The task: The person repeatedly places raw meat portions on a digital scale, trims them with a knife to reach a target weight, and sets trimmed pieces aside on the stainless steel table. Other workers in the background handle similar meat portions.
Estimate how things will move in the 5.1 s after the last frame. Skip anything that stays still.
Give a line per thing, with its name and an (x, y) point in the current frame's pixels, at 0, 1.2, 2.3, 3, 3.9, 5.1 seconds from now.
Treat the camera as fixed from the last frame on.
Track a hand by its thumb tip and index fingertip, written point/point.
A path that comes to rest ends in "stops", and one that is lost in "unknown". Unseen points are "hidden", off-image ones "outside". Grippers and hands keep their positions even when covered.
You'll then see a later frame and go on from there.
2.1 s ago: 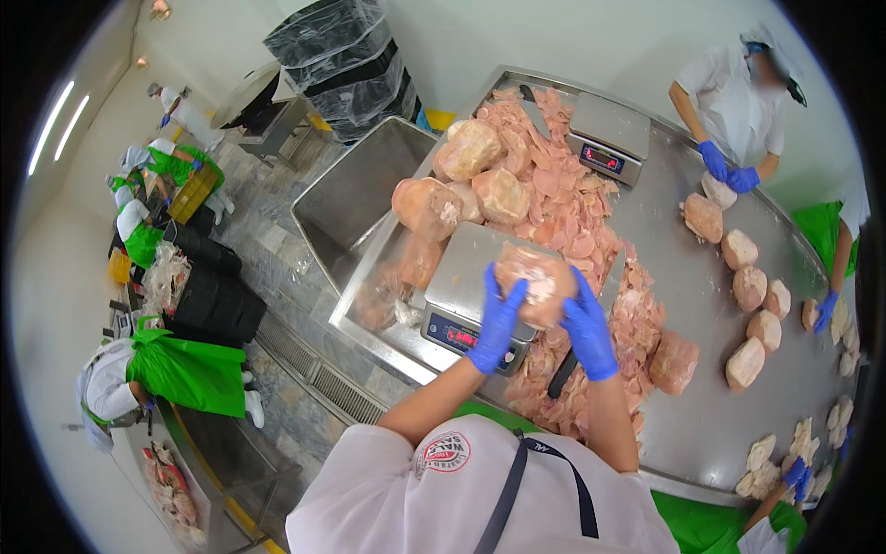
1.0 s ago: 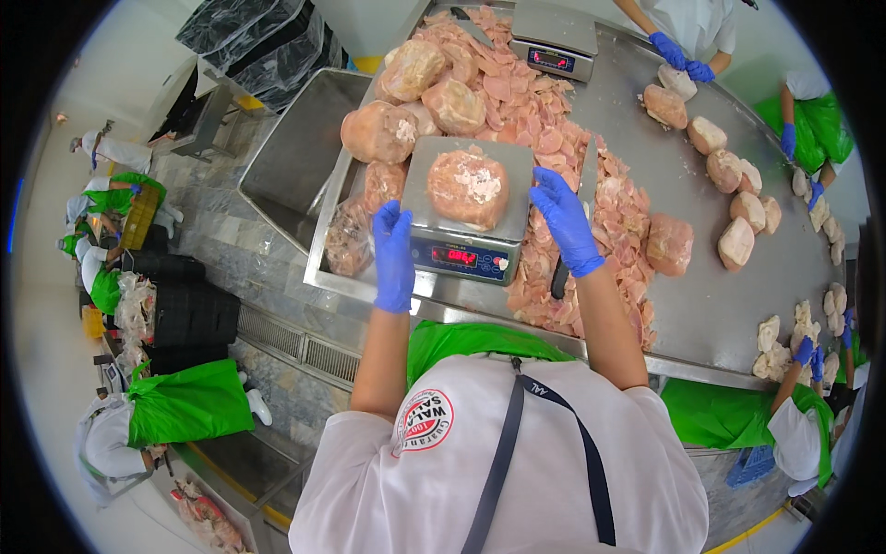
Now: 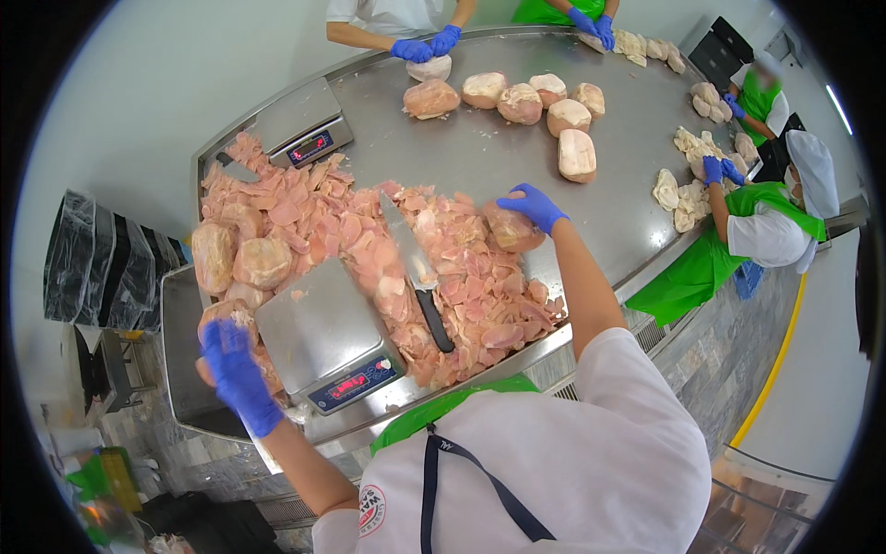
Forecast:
pink ham portion with yellowish fat: (514, 224) (298, 333) (288, 326) (306, 326) (332, 307) (327, 322)
large black-handled knife: (417, 267) (417, 267) (438, 258) (326, 317) (330, 341) (320, 321)
left hand: (224, 345)/(213, 325) (320, 353)/(262, 319) (322, 333)/(261, 300) (322, 331)/(297, 306) (351, 346)/(309, 293) (338, 364)/(309, 292)
right hand: (501, 203)/(509, 200) (370, 314)/(364, 273) (429, 280)/(425, 256) (378, 330)/(371, 293) (381, 324)/(369, 268) (370, 307)/(356, 272)

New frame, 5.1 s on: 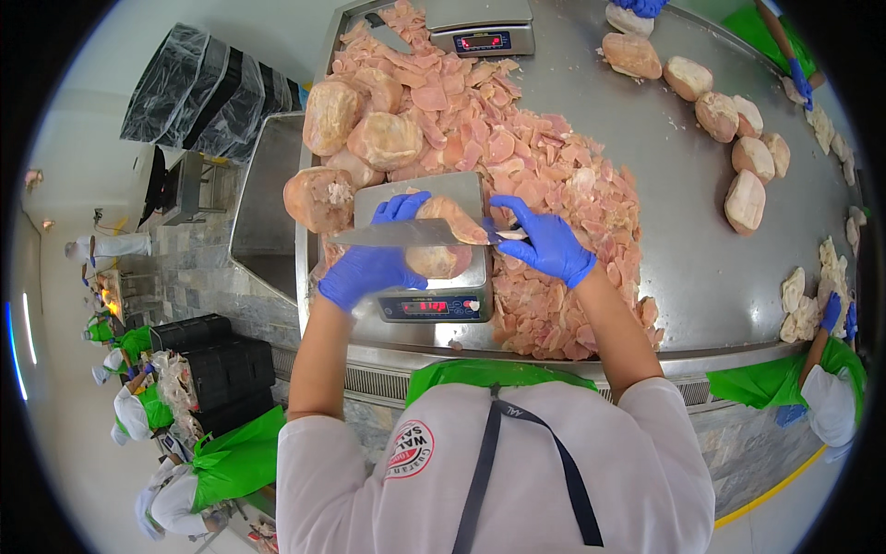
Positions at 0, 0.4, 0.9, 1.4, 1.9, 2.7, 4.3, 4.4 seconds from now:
pink ham portion with yellowish fat: (439, 241) (418, 239) (425, 232) (425, 246) (417, 257) (439, 240) (441, 232) (442, 231)
large black-handled knife: (429, 233) (403, 245) (462, 219) (508, 222) (540, 188) (456, 233) (430, 186) (434, 189)
left hand: (428, 286)/(432, 199) (429, 282)/(400, 198) (443, 259)/(401, 188) (446, 263)/(388, 207) (383, 289)/(350, 198) (464, 253)/(417, 202) (437, 275)/(420, 192) (437, 279)/(427, 194)
right hand: (493, 245)/(493, 200) (466, 262)/(462, 211) (462, 237)/(458, 213) (493, 232)/(514, 203) (528, 248)/(563, 203) (496, 279)/(511, 241) (466, 224)/(460, 193) (474, 230)/(466, 199)

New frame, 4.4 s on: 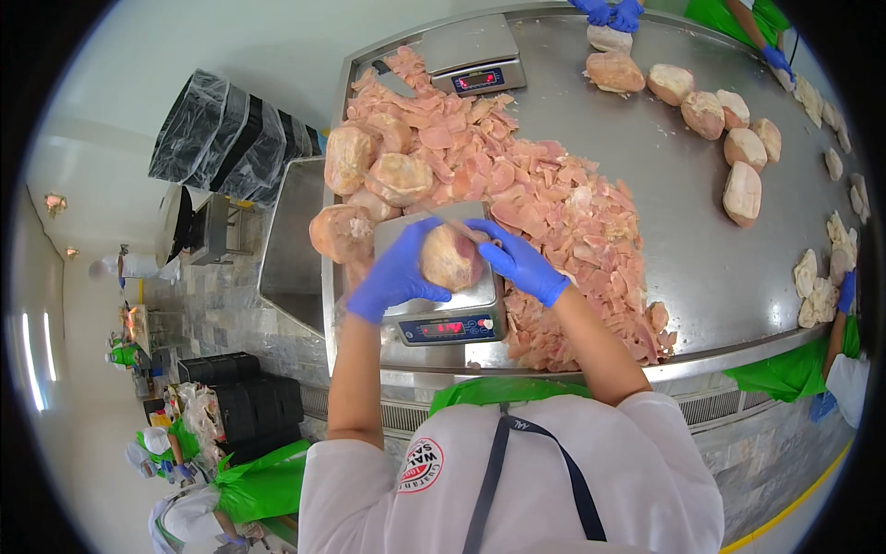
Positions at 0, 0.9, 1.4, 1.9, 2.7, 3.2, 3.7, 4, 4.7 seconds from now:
pink ham portion with yellowish fat: (451, 256) (443, 256) (444, 253) (449, 254) (451, 247) (436, 254) (441, 270) (441, 272) (435, 265)
large black-handled knife: (440, 217) (508, 222) (464, 270) (420, 283) (433, 233) (466, 218) (472, 226) (465, 245) (541, 220)
left hand: (449, 300)/(436, 224) (431, 289)/(370, 207) (452, 285)/(420, 227) (441, 276)/(427, 226) (445, 286)/(428, 213) (421, 293)/(412, 221) (436, 237)/(424, 226) (431, 236)/(427, 238) (398, 232)/(396, 220)
right hand: (478, 251)/(471, 225) (539, 263)/(563, 226) (514, 303)/(535, 252) (464, 294)/(477, 230) (492, 250)/(496, 212) (471, 230)/(481, 213) (520, 299)/(510, 249) (516, 307)/(491, 260) (560, 280)/(560, 233)

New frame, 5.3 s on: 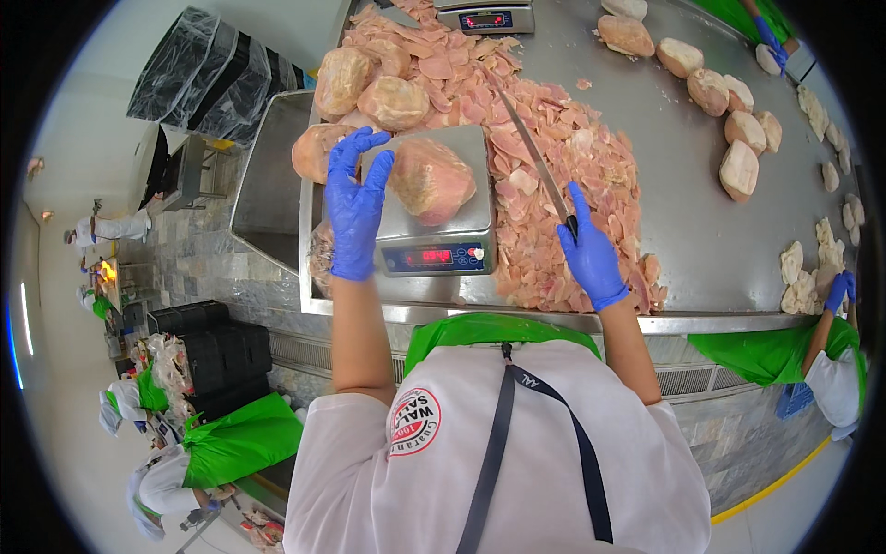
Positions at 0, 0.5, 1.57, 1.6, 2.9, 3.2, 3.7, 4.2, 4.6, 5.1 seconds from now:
pink ham portion with yellowish fat: (428, 179) (426, 187) (420, 193) (420, 194) (424, 196) (428, 193) (450, 190) (435, 187) stops
large black-handled knife: (540, 163) (489, 152) (392, 186) (387, 177) (416, 164) (404, 123) (484, 121) (532, 128) (531, 126) (448, 175)
left hand: (390, 157)/(380, 138) (407, 172)/(396, 151) (406, 180)/(404, 154) (407, 180)/(405, 154) (446, 202)/(418, 150) (445, 207)/(410, 154) (436, 195)/(422, 155) (407, 182)/(386, 161) (391, 191)/(372, 171) (444, 191)/(420, 153)
right hand: (563, 231)/(577, 185) (526, 219)/(532, 183) (449, 212)/(467, 168) (444, 206)/(463, 163) (464, 209)/(480, 173) (444, 162)/(458, 140) (514, 170)/(516, 174) (548, 180)/(555, 177) (548, 183)/(555, 173) (508, 220)/(526, 172)

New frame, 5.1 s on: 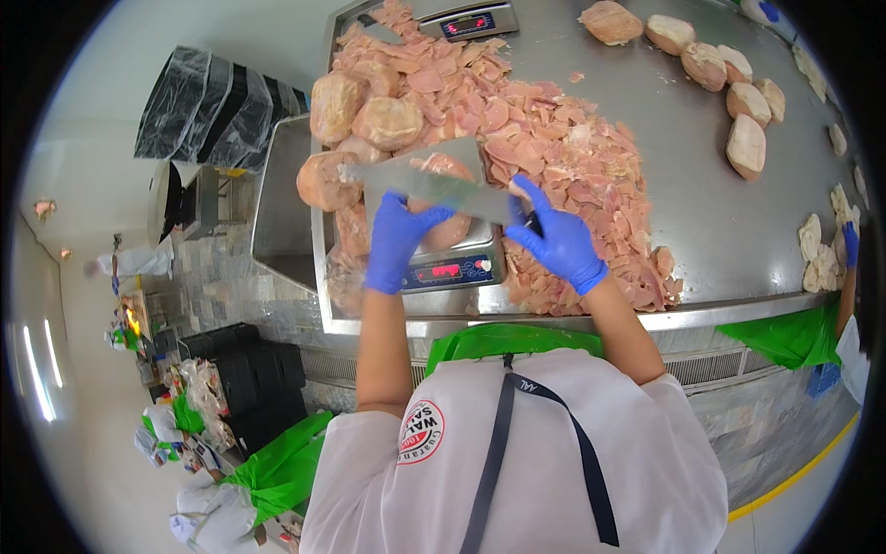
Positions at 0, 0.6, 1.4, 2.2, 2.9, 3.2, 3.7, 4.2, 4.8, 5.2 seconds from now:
pink ham portion with yellowish fat: (442, 202) (452, 200) (454, 201) (457, 200) (452, 206) (431, 232) (243, 226) hidden hidden hidden
large black-handled knife: (446, 193) (420, 204) (443, 224) (432, 219) (480, 184) (478, 165) (586, 174) stops
oblong ham portion with white fat cap: (746, 147) (746, 147) (746, 147) (746, 147) (746, 147) (746, 147) (746, 147) (743, 133) (674, 187) (484, 232)
left hand: (445, 207)/(418, 172) (460, 229)/(440, 174) (414, 173)/(421, 155) (444, 175)/(447, 155) (445, 228)/(454, 213) (396, 263)/(423, 223) (232, 256)/(234, 238) (301, 184)/(300, 164) (528, 234)/(529, 211) (475, 223)/(458, 201)
right hand: (510, 231)/(524, 179) (479, 223)/(490, 166) (504, 253)/(505, 190) (487, 231)/(488, 166) (479, 209)/(490, 187) (500, 232)/(499, 196) (620, 180)/(649, 153) (723, 139)/(758, 130) (684, 192)/(682, 170) (519, 225)/(514, 199)

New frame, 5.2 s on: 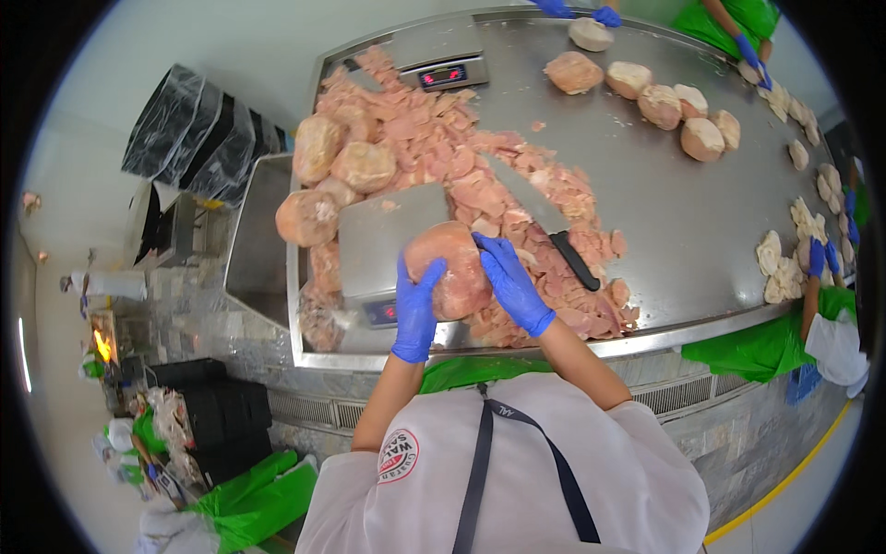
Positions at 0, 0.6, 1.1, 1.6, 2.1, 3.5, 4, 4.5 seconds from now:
oblong ham portion with white fat cap: (448, 270) (415, 242) (415, 242) (357, 261) (263, 223) hidden hidden hidden
round ham portion with mottled fat: (660, 105) (660, 105) (660, 105) (660, 105) (660, 105) (575, 241) (415, 251) (414, 255)
left hand: (440, 261)/(425, 242) (349, 238)/(341, 228) (361, 261)/(358, 248) (333, 283)/(357, 263) (217, 261)/(222, 241) (529, 216)/(545, 215) (392, 247)/(388, 224) (346, 256)/(333, 233)
right hand: (481, 263)/(476, 240) (544, 224)/(555, 202) (481, 233)/(484, 213) (372, 315)/(361, 261) (603, 149)/(624, 130) (612, 244)/(613, 211) (444, 226)/(447, 198) (550, 241)/(573, 210)

